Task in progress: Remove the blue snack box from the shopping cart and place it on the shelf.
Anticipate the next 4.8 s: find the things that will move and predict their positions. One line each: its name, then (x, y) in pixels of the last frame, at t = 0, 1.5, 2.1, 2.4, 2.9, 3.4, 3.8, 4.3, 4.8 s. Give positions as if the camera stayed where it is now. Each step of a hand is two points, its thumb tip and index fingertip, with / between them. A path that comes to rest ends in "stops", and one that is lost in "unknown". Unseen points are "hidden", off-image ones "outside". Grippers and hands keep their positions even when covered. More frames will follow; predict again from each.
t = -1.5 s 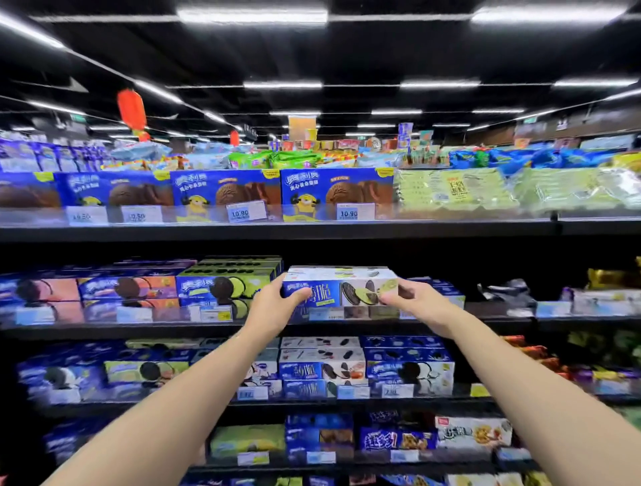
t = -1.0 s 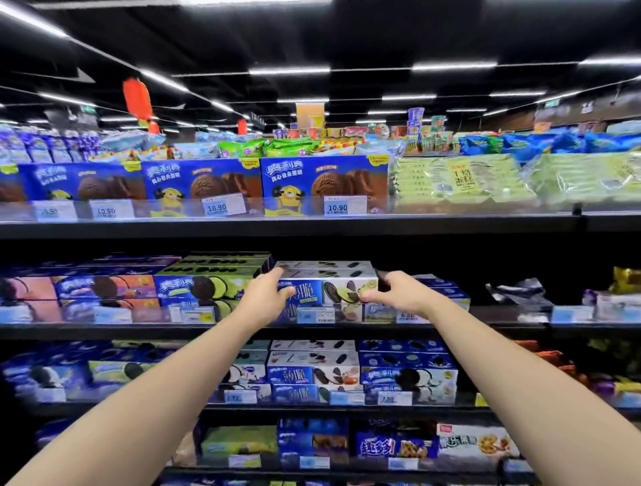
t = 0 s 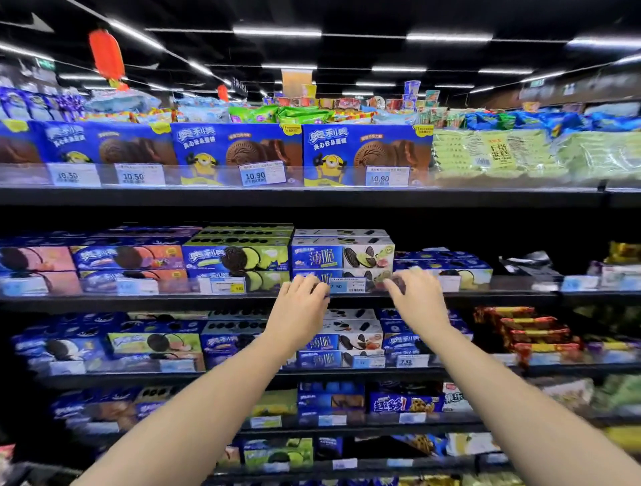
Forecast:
left hand: (325, 297)/(323, 292) outside outside outside outside outside outside outside outside
right hand: (386, 279)/(391, 278) outside outside outside outside outside outside outside outside

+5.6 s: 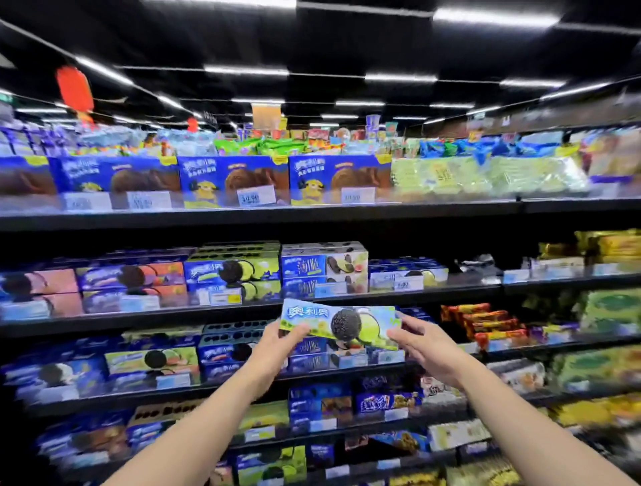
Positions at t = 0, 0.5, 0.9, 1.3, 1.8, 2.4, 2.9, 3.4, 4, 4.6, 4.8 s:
blue and lime-green Oreo box pair: (340, 324) (415, 276) (444, 263) (430, 259) (414, 258) (418, 257) (406, 258) stops
left hand: (312, 324)/(308, 325) (387, 287)/(359, 268) (420, 270)/(392, 247) (403, 269)/(381, 244) (400, 266)/(392, 241) (393, 271)/(379, 245) (365, 274)/(352, 255) (364, 276)/(352, 254) (359, 282)/(347, 257) (261, 309)/(249, 279) (237, 305)/(224, 278)
right hand: (389, 336)/(391, 314) (458, 285)/(446, 259) (484, 272)/(462, 249) (461, 259)/(442, 245) (437, 263)/(431, 242) (439, 255)/(442, 238) (431, 256)/(433, 241) (425, 261)/(439, 242) (425, 263)/(446, 239) (324, 293)/(329, 266) (275, 308)/(273, 278)

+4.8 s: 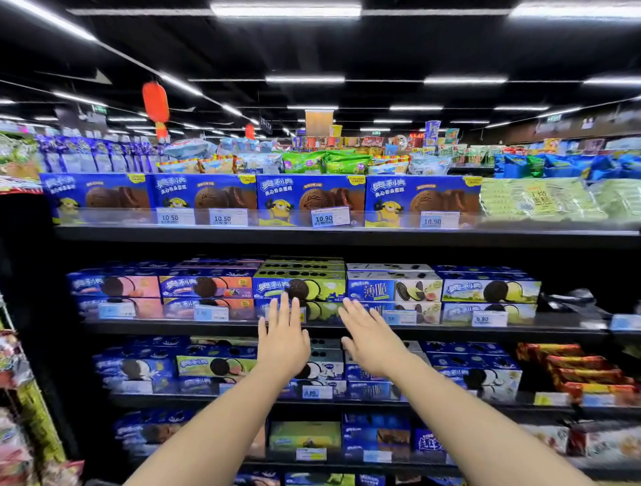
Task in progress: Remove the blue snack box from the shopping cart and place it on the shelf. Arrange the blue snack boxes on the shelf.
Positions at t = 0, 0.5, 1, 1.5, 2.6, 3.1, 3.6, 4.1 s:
left hand: (305, 326)/(292, 296) (293, 329)/(284, 299) (235, 334)/(225, 301) (169, 321)/(155, 290) (179, 394)/(181, 365) (193, 382)/(194, 355) stops
right hand: (344, 333)/(342, 301) (324, 333)/(329, 300) (259, 334)/(261, 301) (213, 307)/(224, 274) (198, 382)/(212, 359) (220, 371)/(233, 339) (217, 381)/(228, 333) (226, 377)/(227, 336)

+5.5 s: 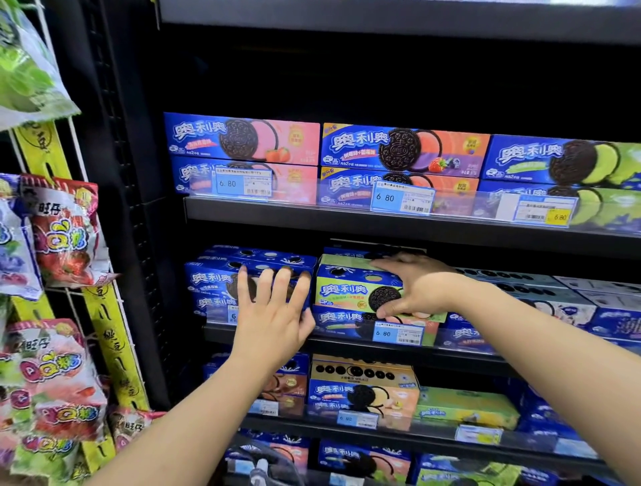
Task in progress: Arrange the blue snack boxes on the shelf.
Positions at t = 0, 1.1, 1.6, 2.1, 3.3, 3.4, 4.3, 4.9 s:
green and pink Oreo box: (381, 296) (385, 297) (384, 301) (379, 298) (364, 297) stops
left hand: (301, 308)/(295, 276) (312, 279)/(314, 254) (316, 268)/(313, 254) (318, 300)/(315, 270) (467, 366)/(468, 314) (481, 366)/(481, 314) (501, 354)/(490, 303) (587, 385)/(566, 325)
right hand: (375, 316)/(370, 260) (378, 316)/(371, 262) (381, 319)/(367, 265) (368, 306)/(371, 249) (547, 315)/(551, 295) (546, 317)/(552, 304) (531, 292)/(522, 278) outside/(633, 309)

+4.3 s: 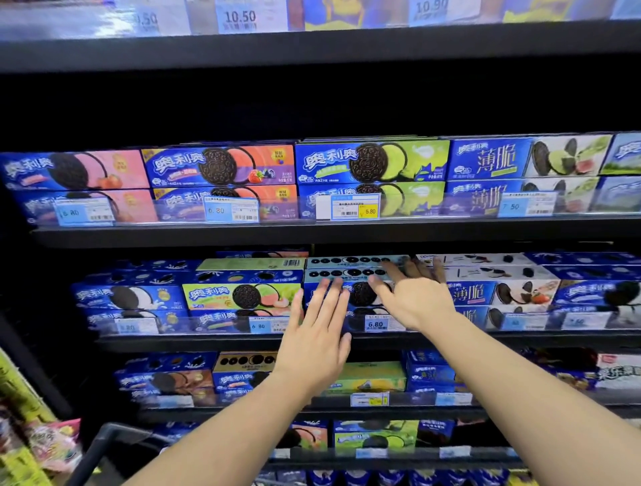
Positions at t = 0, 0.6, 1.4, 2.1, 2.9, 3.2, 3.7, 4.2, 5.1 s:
left hand: (347, 333)/(339, 289) (403, 352)/(392, 302) (471, 353)/(447, 308) (586, 321)/(563, 283) (603, 312)/(579, 273) (606, 311)/(580, 270) (604, 373)/(581, 326) (464, 412)/(439, 374) (404, 362)/(419, 370)
right hand: (373, 276)/(382, 261) (447, 309)/(456, 280) (478, 279)/(484, 262) (611, 284)/(606, 259) outside outside/(632, 281) outside (514, 391)/(515, 364) (484, 380)/(490, 345)

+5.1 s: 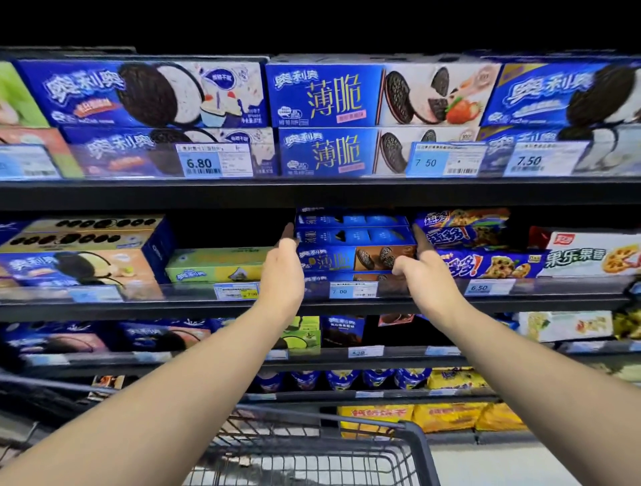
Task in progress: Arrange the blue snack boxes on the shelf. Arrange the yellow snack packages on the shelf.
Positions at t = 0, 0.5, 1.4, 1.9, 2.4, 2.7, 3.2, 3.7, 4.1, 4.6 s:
left hand: (283, 239)/(305, 251) (248, 294)/(251, 269) (5, 288)/(11, 265) (16, 296)/(5, 271) (13, 326)/(42, 300) (2, 324)/(49, 306) unknown
right hand: (394, 263)/(413, 222) (402, 303)/(414, 259) (128, 268)/(166, 234) (135, 272)/(133, 279) (138, 299)/(163, 262) (195, 319)/(218, 278) unknown

